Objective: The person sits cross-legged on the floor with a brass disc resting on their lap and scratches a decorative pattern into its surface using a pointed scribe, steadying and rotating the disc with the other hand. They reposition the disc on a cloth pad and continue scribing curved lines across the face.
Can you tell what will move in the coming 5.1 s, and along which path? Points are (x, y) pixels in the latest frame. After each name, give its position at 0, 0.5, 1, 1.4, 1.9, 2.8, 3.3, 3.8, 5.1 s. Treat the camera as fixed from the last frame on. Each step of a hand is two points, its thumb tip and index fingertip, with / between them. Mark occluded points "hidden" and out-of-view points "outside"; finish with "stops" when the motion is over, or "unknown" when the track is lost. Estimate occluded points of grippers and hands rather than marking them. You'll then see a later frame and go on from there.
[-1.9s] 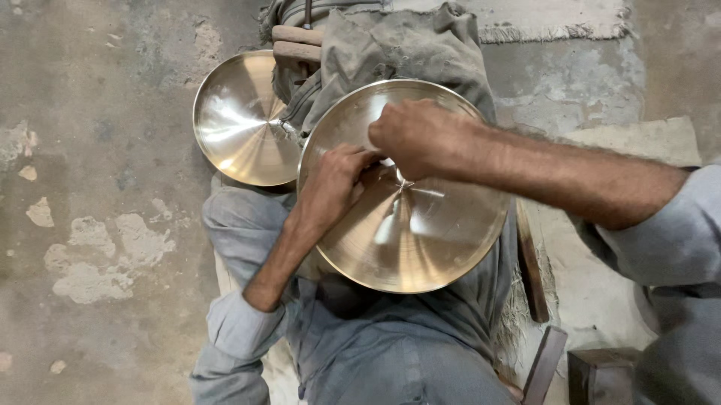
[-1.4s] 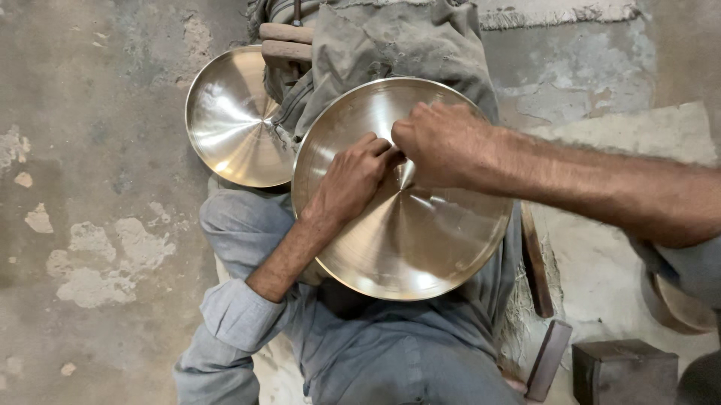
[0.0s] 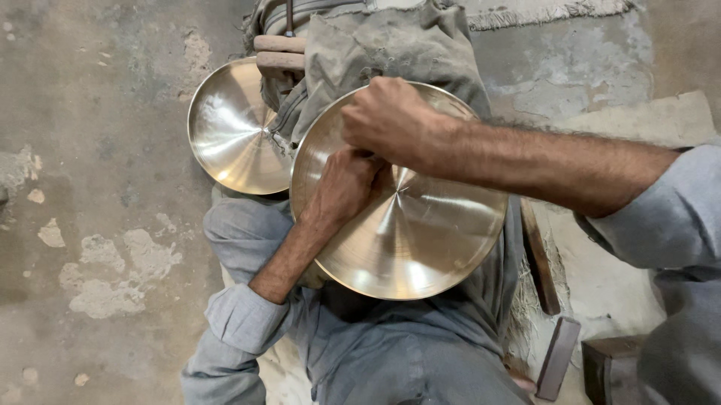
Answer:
large brass disc: (399, 190) (416, 212) (422, 200) (415, 203) (412, 208) (411, 210) (412, 209) (413, 207) (419, 210)
pointed metal divider scribe: (381, 160) (432, 183) (426, 162) hidden hidden hidden hidden hidden (457, 186)
left hand: (384, 167)/(383, 164) (423, 195)/(417, 182) (423, 174)/(424, 164) (395, 180)/(392, 169) (306, 216)/(295, 192) (302, 225)/(296, 195) (303, 223)/(293, 193) (308, 224)/(298, 197) (433, 217)/(426, 169)
right hand: (381, 127)/(385, 123) (452, 209)/(451, 179) (438, 132)/(442, 130) (424, 183)/(426, 170) (384, 181)/(400, 183) (399, 206)/(429, 201) (373, 190)/(389, 177) (382, 206)/(407, 207) (471, 183)/(453, 175)

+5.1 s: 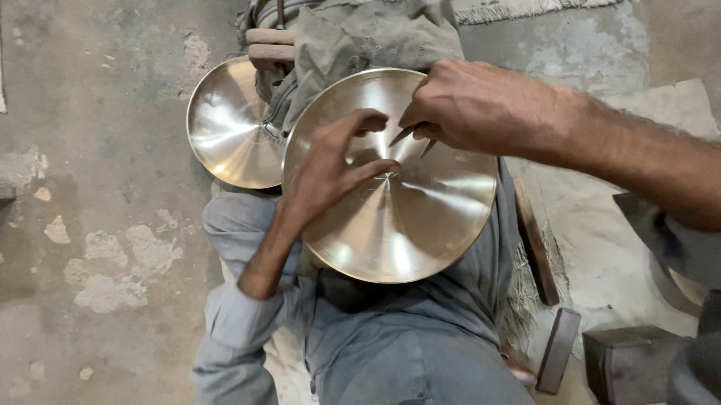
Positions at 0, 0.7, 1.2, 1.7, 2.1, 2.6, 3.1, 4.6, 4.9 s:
pointed metal divider scribe: (412, 134) (412, 126) (411, 127) (411, 131) (415, 144) (424, 140) (438, 118) (385, 161) (381, 161)
left hand: (392, 166)/(384, 120) (419, 151)/(419, 134) (420, 150)/(417, 137) (421, 150)/(422, 136) (403, 150)/(412, 136) (417, 145)/(422, 135) (422, 145)/(418, 135) (284, 168)/(275, 152) (277, 173)/(275, 157)
right hand: (424, 129)/(409, 125) (419, 121)/(420, 120) (417, 119)/(418, 120) (418, 124)/(417, 114) (421, 146)/(396, 128) (423, 134)/(404, 110) (443, 106)/(414, 68) (387, 146)/(405, 151) (384, 141)/(402, 146)

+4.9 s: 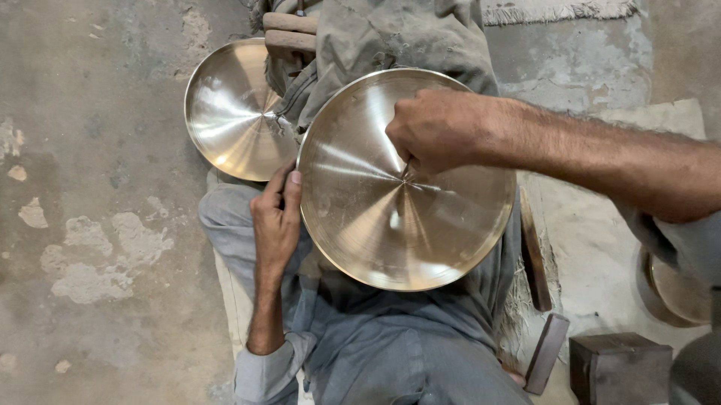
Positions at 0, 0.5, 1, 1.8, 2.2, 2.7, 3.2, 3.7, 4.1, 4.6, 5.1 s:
pointed metal divider scribe: (409, 168) (424, 140) (432, 142) (425, 142) (422, 142) (416, 144) (412, 179) (428, 160) (430, 163) (450, 156) (453, 161)
left hand: (299, 174)/(295, 155) (302, 177)/(298, 160) (301, 179)/(298, 161) (299, 178)/(297, 159) (299, 177)/(297, 160) (298, 174)/(296, 156) (301, 171)/(296, 153) (420, 167)/(433, 146) (427, 167)/(440, 157) (443, 158)/(448, 153) (444, 161)/(451, 157)
right hand: (414, 147)/(432, 154) (429, 126)/(444, 132) (451, 117)/(473, 130) (410, 180)/(435, 183) (436, 127)/(447, 143) (452, 116)/(453, 139) (424, 172)/(444, 174) (432, 181)/(456, 180) (440, 187)/(460, 190) (463, 172)/(482, 169) (452, 175)/(455, 162)

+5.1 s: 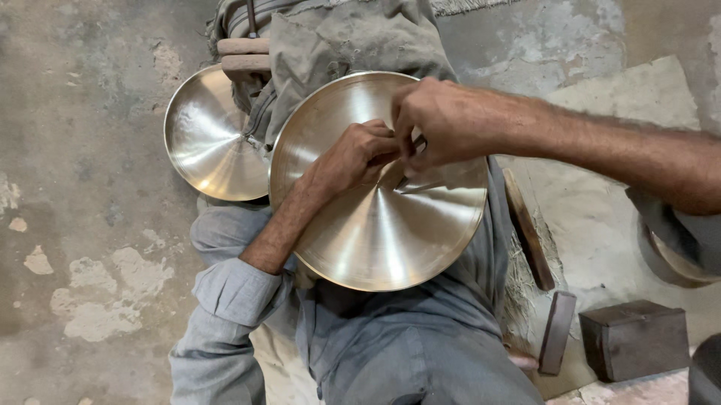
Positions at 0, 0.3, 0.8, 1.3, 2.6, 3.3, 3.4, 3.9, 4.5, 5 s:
pointed metal divider scribe: (412, 158) (410, 167) hidden hidden (424, 164) (435, 184) (434, 184) (434, 184) (431, 188) (428, 190)
left hand: (405, 158)/(412, 154) (403, 162)/(409, 158) (399, 162)/(403, 156) (390, 170)/(396, 163) (400, 174)/(411, 161) (415, 190)/(422, 172) (414, 190)/(421, 173) (414, 191)/(422, 175) (385, 180)/(390, 158) (408, 190)/(416, 177)
right hand: (412, 171)/(414, 158) (423, 166)/(420, 166) (410, 152)/(423, 141) (403, 174)/(398, 164) (432, 158)/(407, 146) (427, 168)/(428, 161) (428, 167)/(430, 161) (431, 167)/(427, 164) (428, 168)/(422, 159) (415, 173)/(404, 147)

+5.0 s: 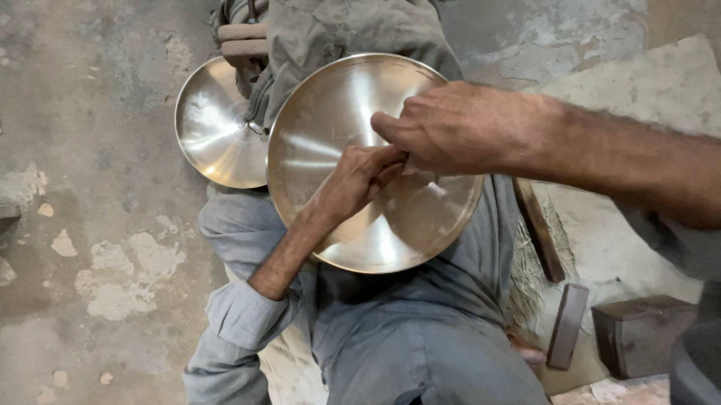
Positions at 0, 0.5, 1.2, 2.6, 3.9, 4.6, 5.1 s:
pointed metal divider scribe: (419, 169) hidden hidden hidden hidden (382, 162) (384, 165)
left hand: (401, 171)/(410, 157) (387, 182)/(387, 171) (294, 153)/(281, 138) (265, 154)/(263, 138) stops
right hand: (403, 148)/(392, 123) (378, 178)/(378, 144) (407, 198)/(409, 192) (379, 166)/(401, 163) (398, 194)/(421, 188) (405, 159)/(406, 150) (397, 145)/(399, 140)

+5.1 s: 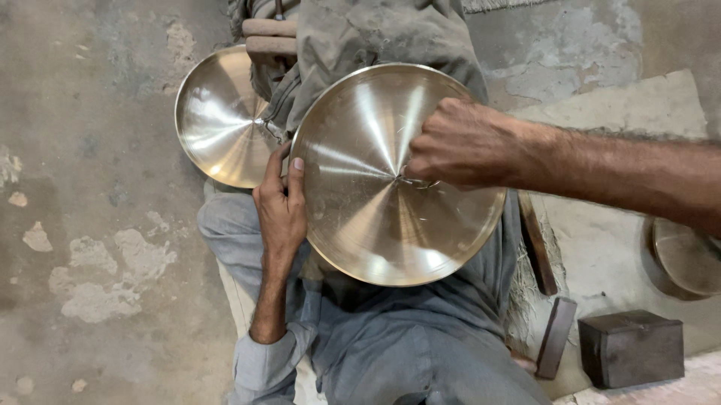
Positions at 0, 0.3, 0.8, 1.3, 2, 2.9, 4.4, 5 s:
pointed metal divider scribe: (415, 180) (426, 171) (423, 179) (431, 180) (453, 180) (454, 181) hidden (418, 186)
left hand: (297, 160)/(291, 143) (296, 161)/(290, 145) (299, 160)/(292, 144) (423, 197)/(428, 171) (435, 189)/(441, 171) (438, 186)/(446, 171) (421, 190)/(417, 193) (418, 199)/(416, 199)
right hand: (430, 160)/(431, 155) (439, 152)/(438, 156) (433, 179)/(456, 166) (459, 164)/(466, 159) (453, 166)/(441, 146) (454, 182)/(435, 147) (426, 160)/(436, 153) (463, 177)/(463, 161)

